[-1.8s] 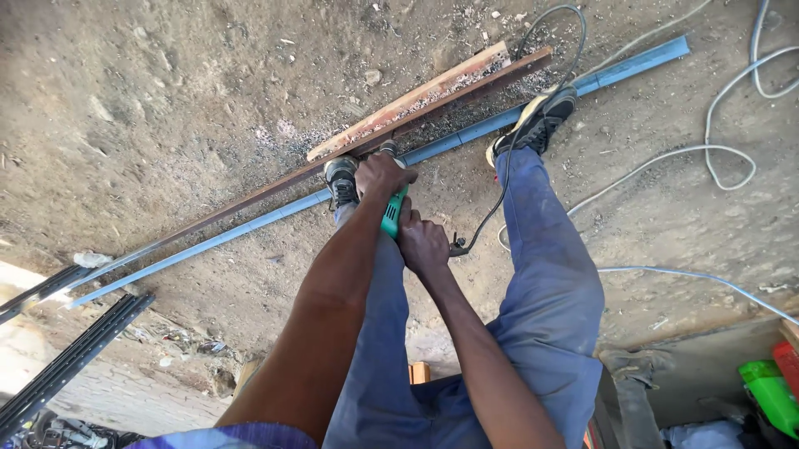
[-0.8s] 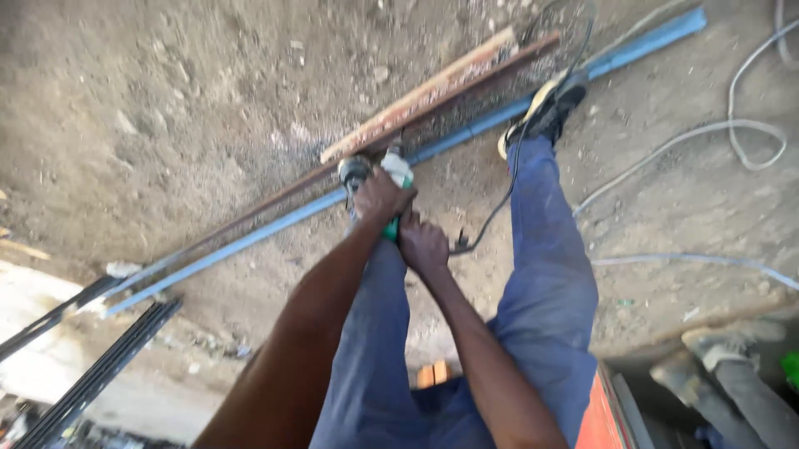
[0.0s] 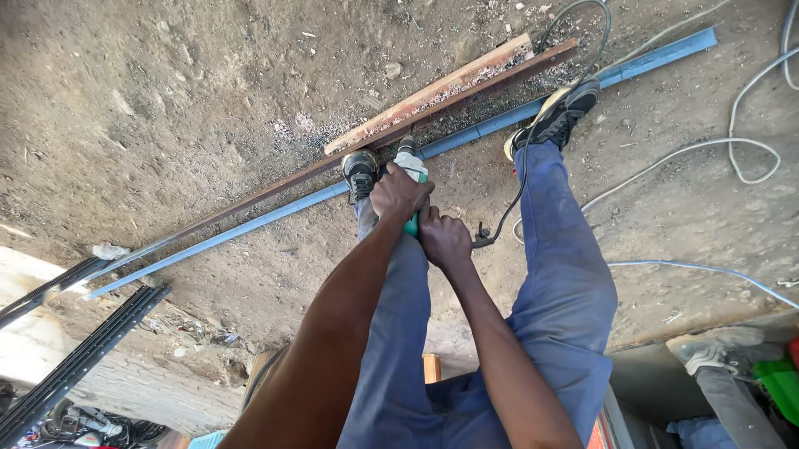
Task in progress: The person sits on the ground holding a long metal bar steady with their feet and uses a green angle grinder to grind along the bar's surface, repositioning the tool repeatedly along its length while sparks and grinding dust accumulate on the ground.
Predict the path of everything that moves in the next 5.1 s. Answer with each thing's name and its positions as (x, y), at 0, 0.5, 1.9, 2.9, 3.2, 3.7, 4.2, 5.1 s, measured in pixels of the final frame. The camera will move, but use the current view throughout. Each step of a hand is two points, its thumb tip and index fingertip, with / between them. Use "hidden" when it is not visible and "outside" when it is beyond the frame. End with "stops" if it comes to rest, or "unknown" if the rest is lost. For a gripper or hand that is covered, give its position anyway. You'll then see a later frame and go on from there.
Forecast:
right hand: (428, 224)/(428, 216) (431, 222)/(433, 209) (430, 218)/(429, 188) stops

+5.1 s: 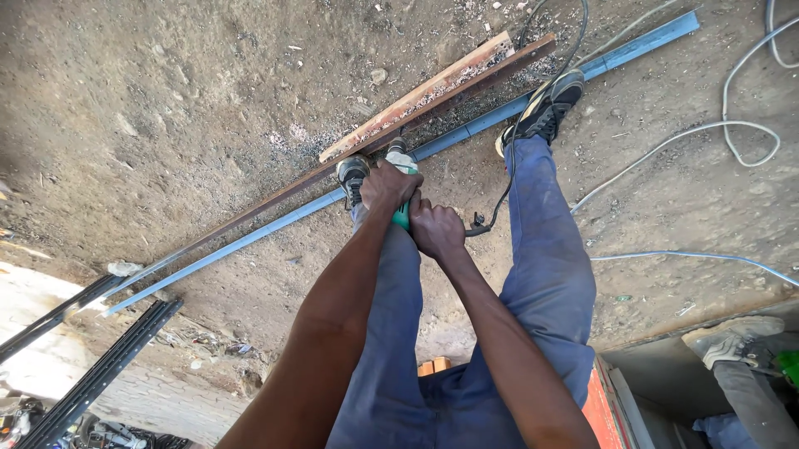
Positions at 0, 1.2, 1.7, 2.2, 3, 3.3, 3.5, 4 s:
green corded power drill: (403, 190) (402, 192) (401, 193) (399, 194) (393, 220) (382, 229) (384, 218) (378, 212)
left hand: (419, 178)/(386, 171) (419, 180)/(387, 172) (421, 184)/(387, 175) (413, 186)/(389, 180) (406, 211)/(377, 193) (396, 220)/(368, 204) (398, 209)/(368, 193) (391, 206)/(359, 187)
right hand: (420, 216)/(419, 190) (420, 220)/(418, 192) (419, 219)/(417, 194) (418, 218)/(413, 194) (402, 256)/(408, 226) (388, 271)/(395, 239) (395, 256)/(397, 225) (393, 245)/(394, 216)

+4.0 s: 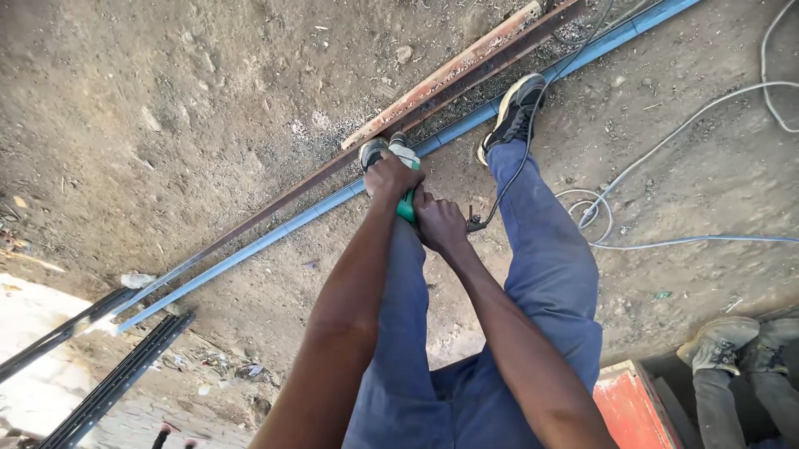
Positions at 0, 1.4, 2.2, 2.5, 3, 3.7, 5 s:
left hand: (421, 176)/(386, 161) (418, 177)/(379, 152) (424, 178)/(384, 157) (424, 173)/(389, 156) (425, 172)/(388, 155) (432, 175)/(402, 168) (427, 174)/(387, 160)
right hand: (423, 219)/(423, 189) (412, 219)/(413, 202) (412, 201)/(417, 182) (415, 196)/(419, 178) (425, 196)/(427, 183) (408, 204)/(408, 194) (417, 216)/(423, 184)

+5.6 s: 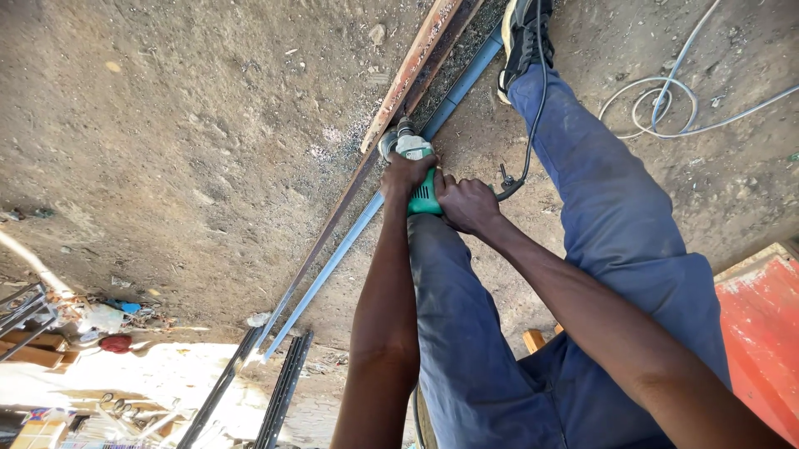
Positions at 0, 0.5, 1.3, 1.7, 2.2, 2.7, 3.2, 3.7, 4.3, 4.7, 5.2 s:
green corded power drill: (418, 177) (414, 175) (417, 169) (414, 171) (414, 166) (414, 165) (414, 167) (413, 166) (414, 164) stops
left hand: (436, 159)/(395, 160) (434, 155)/(395, 157) (433, 150)/(399, 155) (431, 149)/(395, 146) (431, 147)/(395, 149) (431, 159)/(391, 161) (416, 157)/(397, 164) (411, 162)/(389, 159) (402, 163)/(407, 161) (407, 164)/(412, 160) (407, 160)/(413, 156)
right hand: (447, 205)/(439, 171) (441, 195)/(436, 167) (444, 193)/(441, 169) (436, 196)/(436, 173) (439, 192)/(438, 165) (435, 189)/(436, 172) (437, 187)/(435, 171) (432, 189)/(433, 168) (434, 191)/(434, 174) (439, 189)/(437, 171) (446, 186)/(438, 163)

